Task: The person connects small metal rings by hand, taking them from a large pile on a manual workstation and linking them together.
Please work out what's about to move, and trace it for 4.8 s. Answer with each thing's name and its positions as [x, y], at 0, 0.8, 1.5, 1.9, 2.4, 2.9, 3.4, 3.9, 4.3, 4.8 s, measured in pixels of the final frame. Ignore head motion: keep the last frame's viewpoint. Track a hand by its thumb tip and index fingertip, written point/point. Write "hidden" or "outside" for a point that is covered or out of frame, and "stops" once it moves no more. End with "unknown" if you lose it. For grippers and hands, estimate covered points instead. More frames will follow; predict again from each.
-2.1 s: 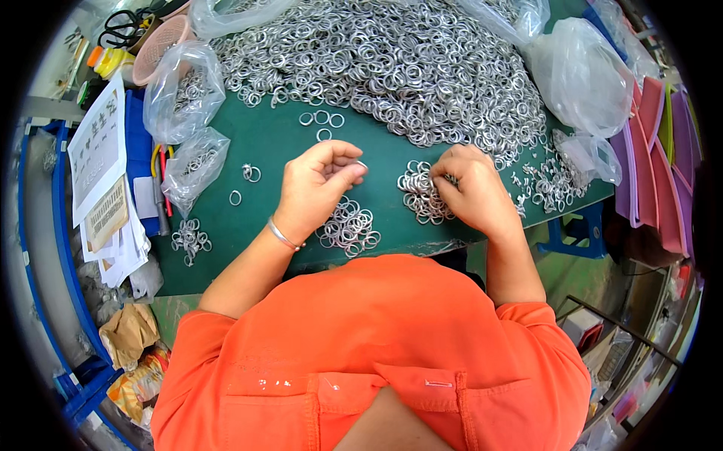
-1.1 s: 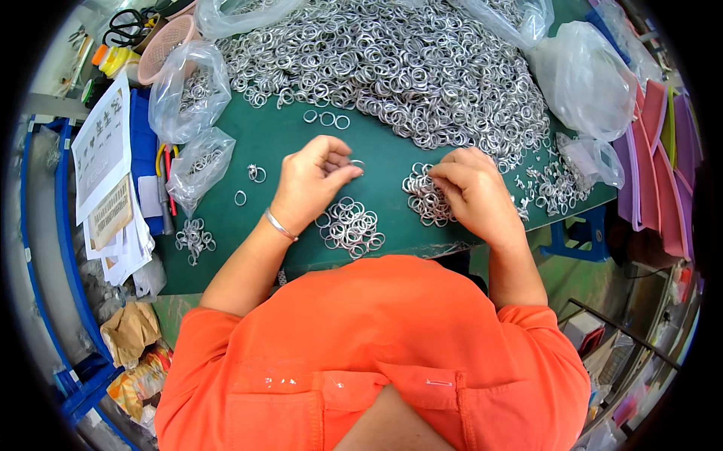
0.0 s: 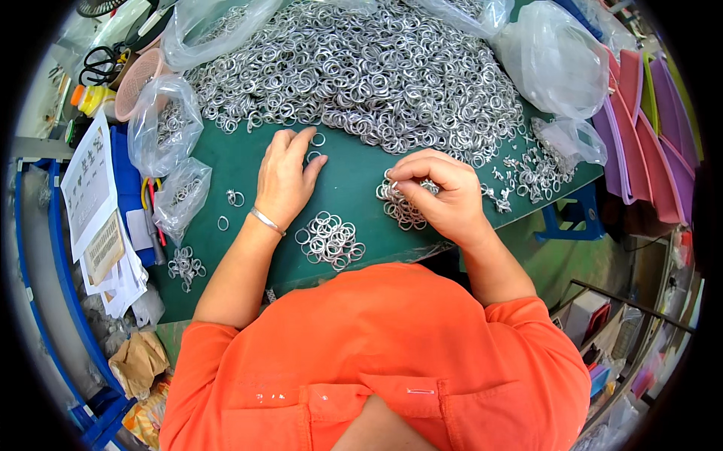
silver metal ring: hidden [332, 168] [394, 181] hidden hidden hidden hidden hidden hidden hidden
silver metal ring: [313, 157] hidden hidden [310, 168] [342, 179] hidden hidden hidden hidden hidden
silver metal ring: [317, 140] [317, 140] [317, 140] [317, 140] [317, 140] [303, 163] [367, 184] [400, 176] hidden hidden
tangled pair of silver rings: hidden hidden hidden hidden hidden hidden hidden hidden [313, 158] [339, 166]
left hand: [316, 157]/[311, 133] [343, 172]/[338, 149] [312, 172]/[312, 164] [309, 176]/[309, 153] [295, 159]/[298, 130] [300, 163]/[304, 156] [338, 174]/[343, 169] [283, 145]/[283, 129] [303, 150]/[306, 143] [327, 157]/[327, 148]
right hand: [401, 182]/[397, 174] [363, 180]/[360, 167] [394, 176]/[385, 169] [339, 238]/[331, 235] [347, 176]/[342, 168] [429, 176]/[423, 171] [372, 188]/[366, 177] [394, 174]/[383, 167] [424, 179]/[420, 174] [338, 191]/[346, 155]

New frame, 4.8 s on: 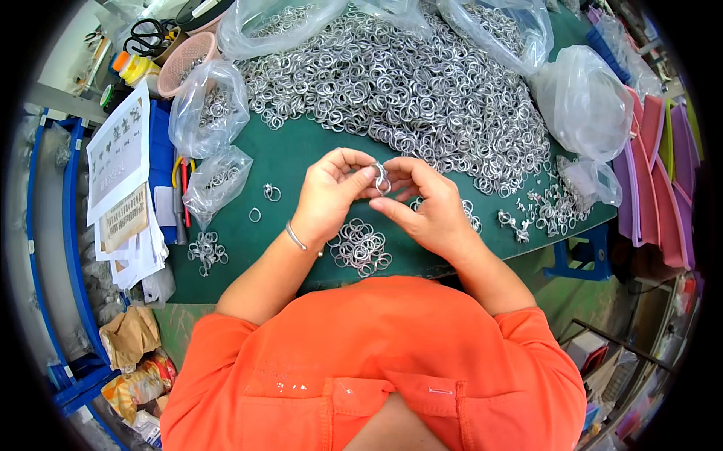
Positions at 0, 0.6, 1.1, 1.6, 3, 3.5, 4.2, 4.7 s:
tangled pair of silver rings: [381, 178] [394, 178] [376, 175] [340, 149] hidden hidden hidden hidden
silver metal ring: hidden hidden hidden hidden [343, 153] [343, 153] [339, 159] [393, 192]
left hand: [370, 167]/[370, 159] [384, 178]/[382, 169] [362, 168]/[369, 164] [329, 149]/[329, 135] [330, 167]/[326, 146] [374, 194]/[371, 185] [339, 165]/[341, 148] [389, 203]/[388, 182]
right hand: [378, 201]/[389, 169] [401, 179]/[399, 172] [384, 182]/[383, 167] [380, 194]/[372, 188] [564, 213]/[565, 209] [423, 189]/[425, 180] [474, 203]/[466, 197] [399, 203]/[402, 180]

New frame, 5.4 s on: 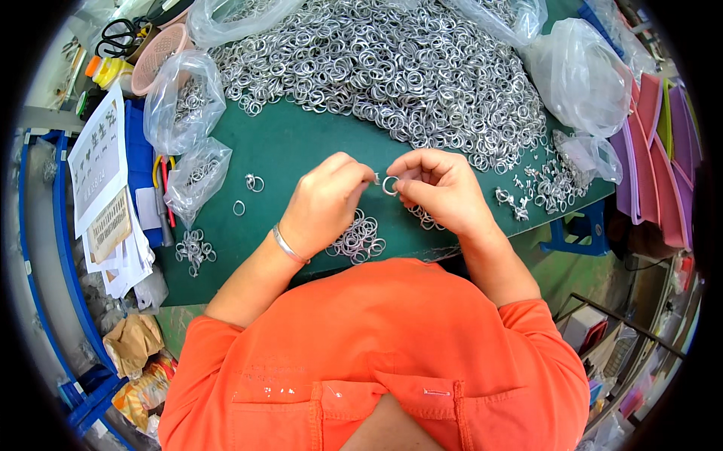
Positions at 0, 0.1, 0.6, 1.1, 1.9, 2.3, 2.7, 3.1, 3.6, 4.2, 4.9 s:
silver metal ring: [391, 185] [391, 184] [398, 174] [467, 174] hidden hidden hidden hidden hidden hidden hidden
small metal clasp piece: [375, 178] [359, 173] [363, 169] [393, 174] [392, 189] [373, 189] [227, 206] [222, 207] [214, 209] stops
small bunch of silver rings: hidden hidden hidden hidden hidden hidden hidden hidden [290, 141] [306, 168] [306, 168]
left hand: [363, 183]/[368, 177] [348, 174]/[353, 169] [349, 167]/[352, 163] [364, 175]/[372, 165] [379, 191]/[383, 183] [375, 191]/[377, 184] [237, 195]/[240, 191] [275, 114]/[256, 92] [321, 140]/[306, 122] [313, 146]/[310, 132] [333, 143]/[330, 128]
right hand: [398, 185]/[388, 172] [397, 183]/[388, 171] [406, 188]/[398, 178] [473, 175]/[468, 170] [394, 195]/[396, 188] [395, 196]/[396, 188] [414, 184]/[412, 178] [411, 187]/[409, 181] [381, 172]/[378, 164] [347, 84]/[331, 75] [344, 126]/[332, 111]

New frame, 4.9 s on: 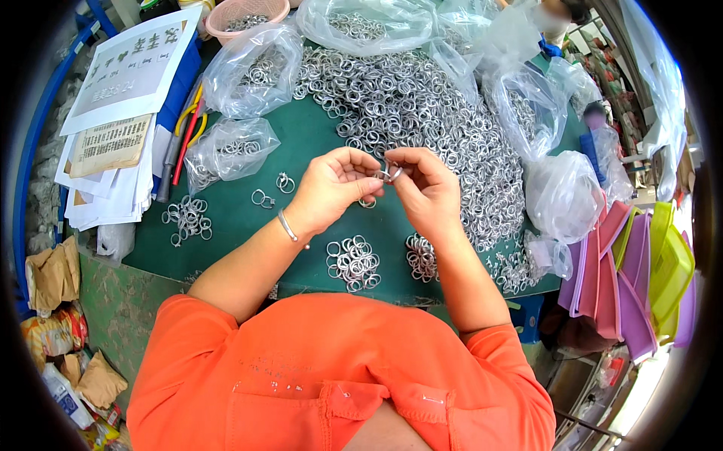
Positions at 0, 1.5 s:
interlocked silver rings: [390, 174] [413, 198]
left hand: [378, 182]/[378, 168] [369, 188]/[373, 183]
right hand: [392, 172]/[388, 156] [411, 204]/[412, 200]

